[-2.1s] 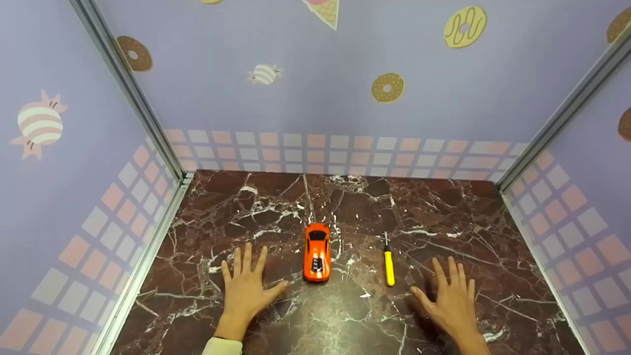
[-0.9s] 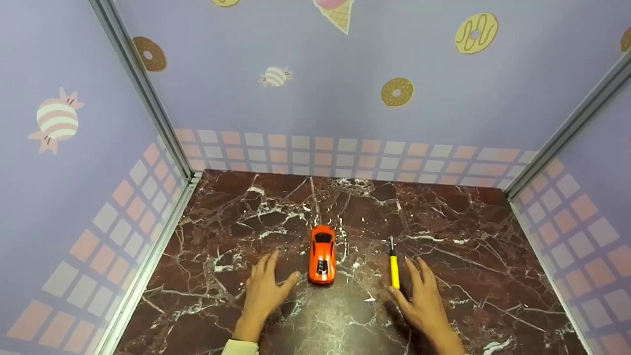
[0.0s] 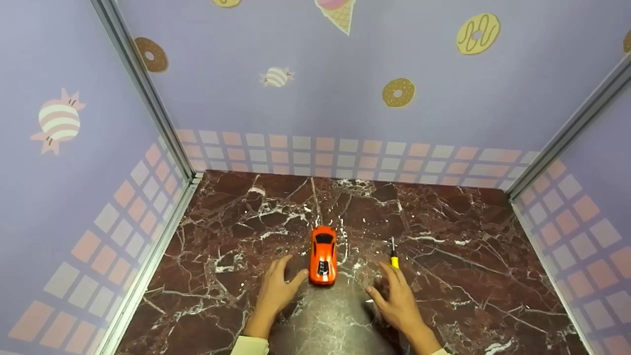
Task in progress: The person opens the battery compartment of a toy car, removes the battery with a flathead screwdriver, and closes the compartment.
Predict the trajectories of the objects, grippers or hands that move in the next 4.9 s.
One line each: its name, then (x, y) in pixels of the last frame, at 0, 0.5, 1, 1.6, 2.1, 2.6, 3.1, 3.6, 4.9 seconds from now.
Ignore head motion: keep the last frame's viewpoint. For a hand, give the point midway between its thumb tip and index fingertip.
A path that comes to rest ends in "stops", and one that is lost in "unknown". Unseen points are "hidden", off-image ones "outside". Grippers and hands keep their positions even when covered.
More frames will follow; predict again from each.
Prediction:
left hand: (295, 258) (301, 258) (304, 258) (309, 256) (311, 258) (312, 262) (314, 263) (312, 259) (321, 261)
right hand: (370, 270) (360, 271) (349, 269) (341, 267) (335, 266) (332, 264) (328, 264) (328, 264) (336, 261)

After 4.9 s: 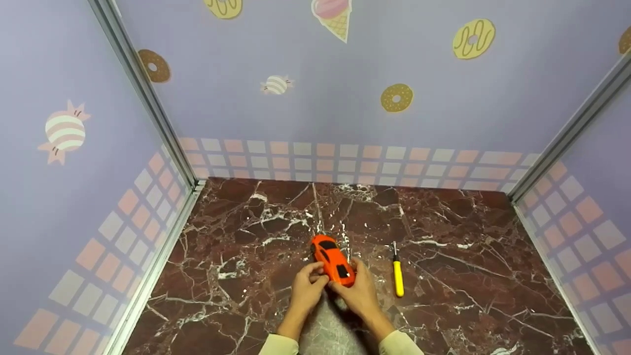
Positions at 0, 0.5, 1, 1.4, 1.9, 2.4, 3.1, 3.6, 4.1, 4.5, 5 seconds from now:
orange toy car: (332, 260) (333, 263) (331, 268) (330, 270) (330, 270) (329, 270) (330, 270) (330, 270) (330, 272) stops
left hand: (322, 266) (317, 265) (309, 259) (306, 259) (308, 257) stops

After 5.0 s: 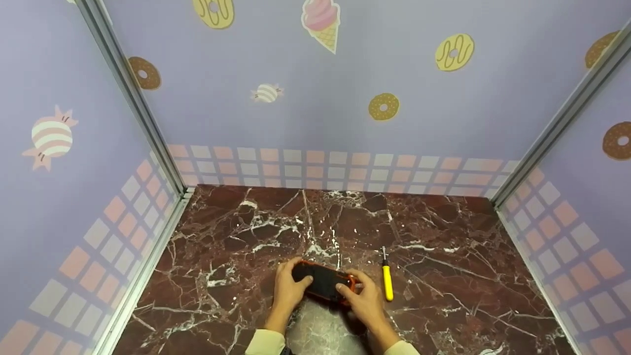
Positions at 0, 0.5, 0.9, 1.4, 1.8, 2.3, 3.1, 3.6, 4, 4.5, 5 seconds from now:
left hand: (303, 264) (302, 266) (301, 267) (304, 267) (304, 267) (308, 267) (310, 265) (309, 266) (314, 269) (315, 276) (318, 280)
right hand: (337, 274) (337, 276) (338, 278) (338, 280) stops

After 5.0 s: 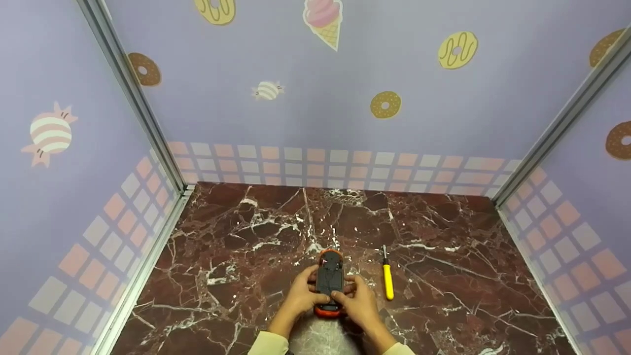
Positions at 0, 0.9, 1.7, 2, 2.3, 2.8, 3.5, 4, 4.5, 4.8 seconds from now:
black battery cover: (330, 279) (330, 279) (330, 278) (331, 278) (331, 276) (331, 274) (344, 264) (359, 264) (355, 272) (356, 272)
right hand: (335, 281) (332, 271) (329, 272) (331, 269) (333, 266) (334, 264) (351, 254) (364, 254) (358, 260) (361, 259)

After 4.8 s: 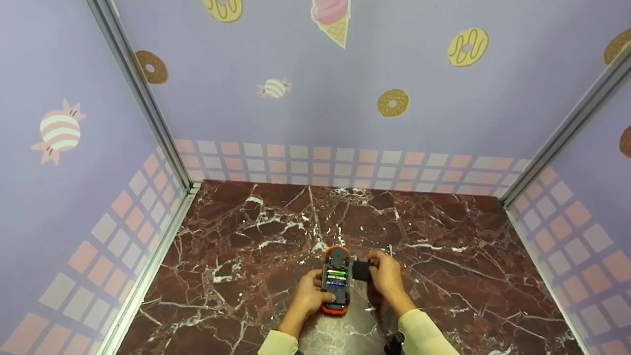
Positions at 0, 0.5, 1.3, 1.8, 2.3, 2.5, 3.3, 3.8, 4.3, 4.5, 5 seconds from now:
yellow-handled screwdriver: (390, 249) (390, 249) (390, 249) (390, 249) (398, 269) (399, 271) (395, 274) (394, 265) (392, 266) (390, 264) (374, 263)
right hand: (367, 258) (366, 260) (371, 256) (385, 256) (389, 265) (389, 267) (390, 269) (394, 265) (393, 264) (392, 264) (386, 267)

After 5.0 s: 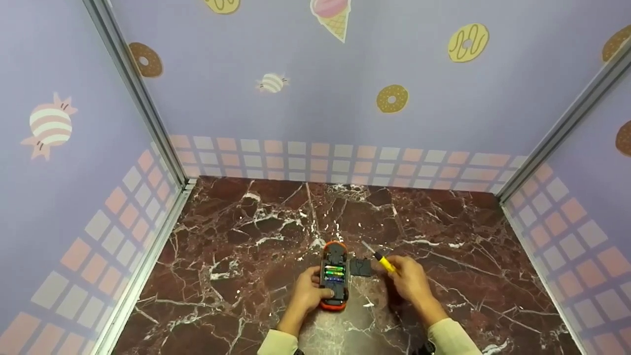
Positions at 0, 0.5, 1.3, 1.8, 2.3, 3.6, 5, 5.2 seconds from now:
yellow-handled screwdriver: (385, 263) (377, 266) (374, 268) (373, 266) (370, 264) hidden (372, 277) (372, 276)
right hand: (384, 263) (379, 264) (374, 266) (375, 264) (377, 262) (357, 254) (375, 276) (375, 273)

